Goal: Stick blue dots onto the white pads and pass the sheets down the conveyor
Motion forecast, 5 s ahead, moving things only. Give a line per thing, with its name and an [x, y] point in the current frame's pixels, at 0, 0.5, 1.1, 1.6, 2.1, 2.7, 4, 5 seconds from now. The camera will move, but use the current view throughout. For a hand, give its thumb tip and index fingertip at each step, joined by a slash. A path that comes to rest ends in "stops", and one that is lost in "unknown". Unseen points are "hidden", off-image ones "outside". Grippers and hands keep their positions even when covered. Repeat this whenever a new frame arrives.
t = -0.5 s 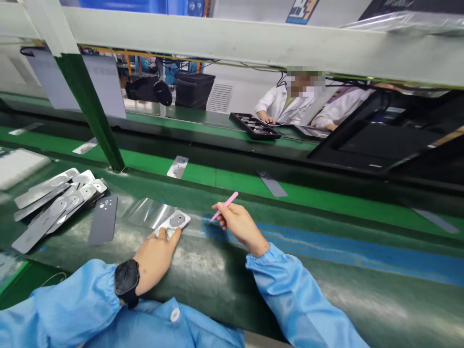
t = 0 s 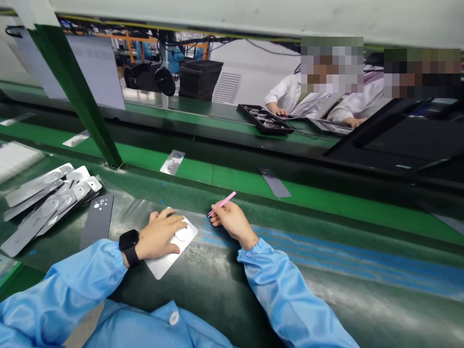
pink tweezers: [223, 203] [223, 205] [212, 218] [212, 220] [212, 221] [211, 221] [192, 253] [205, 234]
silver-grey phone back sheet: [172, 247] [180, 255] [183, 260] [184, 263] [184, 263] [184, 263] [184, 263] [183, 256]
blue dot sticker: hidden [208, 220] [193, 237] [193, 238] [193, 238] [194, 238] [194, 239] [192, 233]
left hand: [176, 251]/[186, 228] [189, 249]/[191, 234] [193, 252]/[190, 234] [193, 254]/[189, 235] [194, 253]/[188, 235] [194, 254]/[190, 241] [195, 254]/[187, 236] [193, 249]/[191, 233]
right hand: [209, 205]/[213, 210] [209, 206]/[213, 212] [198, 218]/[203, 227] [197, 220]/[201, 229] [198, 223]/[200, 230] [199, 224]/[200, 230] [202, 254]/[191, 243] [198, 241]/[196, 227]

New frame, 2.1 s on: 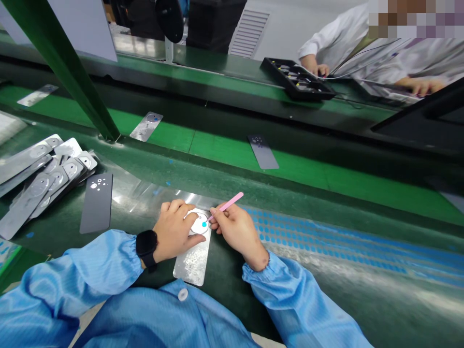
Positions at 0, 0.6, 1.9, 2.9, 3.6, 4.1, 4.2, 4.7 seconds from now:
pink tweezers: [225, 206] [225, 206] [201, 238] [217, 220] [267, 140] [288, 179] [271, 191] [237, 193]
silver-grey phone back sheet: [193, 248] [193, 248] [193, 248] [194, 248] [246, 136] stops
silver-grey phone back sheet: [263, 152] [263, 152] [263, 152] [263, 152] [203, 136] [197, 122] [195, 169] [189, 242]
blue dot sticker: [204, 224] [204, 224] [203, 224] [204, 221] [242, 130] stops
left hand: [203, 239]/[197, 220] [204, 239]/[199, 225] [204, 239]/[196, 221] [203, 234]/[201, 218] [207, 140]/[193, 128] [182, 155]/[189, 149] [180, 187]/[185, 184] [194, 225]/[205, 209]
right hand: [209, 208]/[211, 215] [210, 209]/[211, 215] [212, 239]/[200, 227] [209, 227]/[207, 212] [256, 148]/[258, 151] [276, 176]/[264, 182] [262, 188]/[251, 196] [225, 195]/[226, 198]

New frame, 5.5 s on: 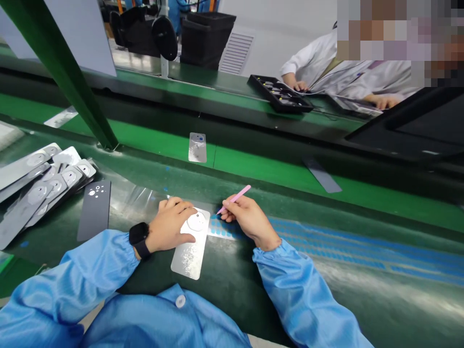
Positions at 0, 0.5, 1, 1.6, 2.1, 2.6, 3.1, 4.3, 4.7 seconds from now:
pink tweezers: [233, 200] [222, 204] [222, 205] [222, 205] [220, 206] [233, 202] [199, 235] [210, 208] [216, 126]
silver-grey phone back sheet: [191, 244] [191, 243] [191, 243] [191, 243] [191, 243] [191, 243] [191, 243] [195, 231] [172, 131]
silver-grey phone back sheet: [322, 175] [322, 175] [322, 175] [322, 175] [322, 175] [322, 175] [322, 175] [322, 175] [228, 125]
blue dot sticker: [218, 217] [199, 220] [200, 219] [201, 218] [203, 219] hidden hidden [199, 209] [178, 125]
left hand: [193, 242]/[197, 215] [194, 242]/[197, 215] [194, 243]/[196, 215] [195, 240]/[196, 216] [193, 240]/[200, 227] [194, 240]/[200, 224] [194, 240]/[193, 217] [192, 218]/[192, 204] [174, 195]/[174, 191]
right hand: [221, 200]/[224, 209] [205, 204]/[208, 212] [207, 204]/[209, 213] [206, 205]/[209, 212] [206, 206]/[208, 212] [217, 204]/[217, 209] [204, 232]/[197, 224] [203, 218]/[199, 195] [211, 135]/[215, 132]

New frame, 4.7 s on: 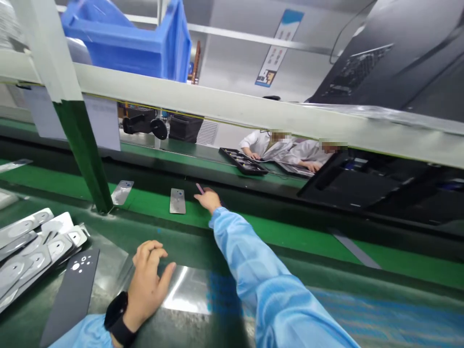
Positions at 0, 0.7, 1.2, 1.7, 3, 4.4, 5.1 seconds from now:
pink tweezers: [200, 189] [223, 213] [232, 267] [225, 268] [207, 264] [207, 263] [219, 263]
silver-grey phone back sheet: [209, 192] [206, 236] [184, 321] [185, 326] stops
blue dot sticker: hidden hidden hidden [208, 287] [194, 294] stops
left hand: [167, 261]/[167, 257] [183, 253]/[176, 234] [178, 307]/[184, 271] [179, 312]/[187, 285] [183, 320]/[190, 284] [181, 320]/[190, 297] [182, 316]/[191, 298]
right hand: [197, 197]/[200, 194] [215, 223]/[211, 228] [224, 265]/[219, 271] [211, 269]/[214, 275] [195, 269]/[198, 277] [195, 269]/[198, 276] [208, 266]/[207, 272]

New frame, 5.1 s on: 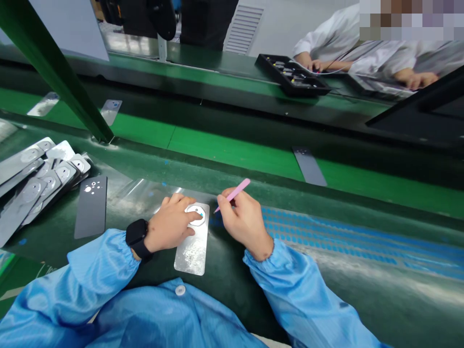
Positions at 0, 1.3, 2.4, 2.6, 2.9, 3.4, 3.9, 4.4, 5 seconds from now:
pink tweezers: [232, 195] [199, 228] [221, 219] [227, 183] [232, 117] [238, 141] [266, 146] [259, 195] [231, 203]
silver-grey phone back sheet: [192, 239] [192, 239] [187, 251] [190, 209] [187, 116] stops
silver-grey phone back sheet: [310, 166] [310, 166] [310, 166] [310, 166] [272, 156] [245, 149] [238, 170] [190, 244] [189, 241]
blue dot sticker: [201, 216] hidden [193, 222] [193, 184] [195, 107] stops
left hand: [191, 232]/[200, 221] [194, 232]/[195, 217] [196, 227]/[202, 212] [183, 200]/[185, 190] [89, 185]/[72, 191] [98, 194]/[85, 201] [183, 176]/[175, 164] [195, 221]/[202, 207] [187, 233]/[194, 212]
right hand: [219, 197]/[218, 203] [206, 229]/[201, 220] [209, 227]/[210, 204] [205, 190]/[203, 181] [218, 128]/[220, 131] [231, 150]/[243, 145] [248, 166]/[233, 165] [251, 190]/[241, 197] [218, 206]/[220, 209]

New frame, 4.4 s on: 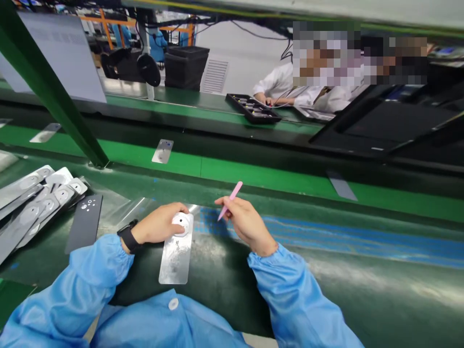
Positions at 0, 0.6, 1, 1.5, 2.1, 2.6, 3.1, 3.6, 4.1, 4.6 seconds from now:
pink tweezers: [230, 201] [213, 211] [211, 213] [208, 208] [199, 208] [199, 207] [199, 207] [199, 207] [205, 217] [186, 242]
blue dot sticker: hidden [198, 231] [197, 231] [193, 230] [186, 228] [186, 228] [186, 227] [187, 228] hidden hidden
left hand: [182, 230]/[188, 217] [176, 244]/[182, 224] [176, 244]/[181, 224] [177, 246]/[181, 225] [177, 245]/[181, 226] [177, 245]/[181, 226] [176, 243]/[183, 229] [176, 243]/[186, 234] [176, 243]/[185, 233] [178, 240]/[181, 225]
right hand: [223, 197]/[218, 205] [201, 215]/[204, 218] [201, 217]/[203, 220] [195, 210]/[200, 218] [189, 211]/[191, 218] [189, 211]/[191, 217] [189, 212]/[191, 217] [189, 213]/[191, 217] [202, 218]/[194, 223] [191, 240]/[185, 233]

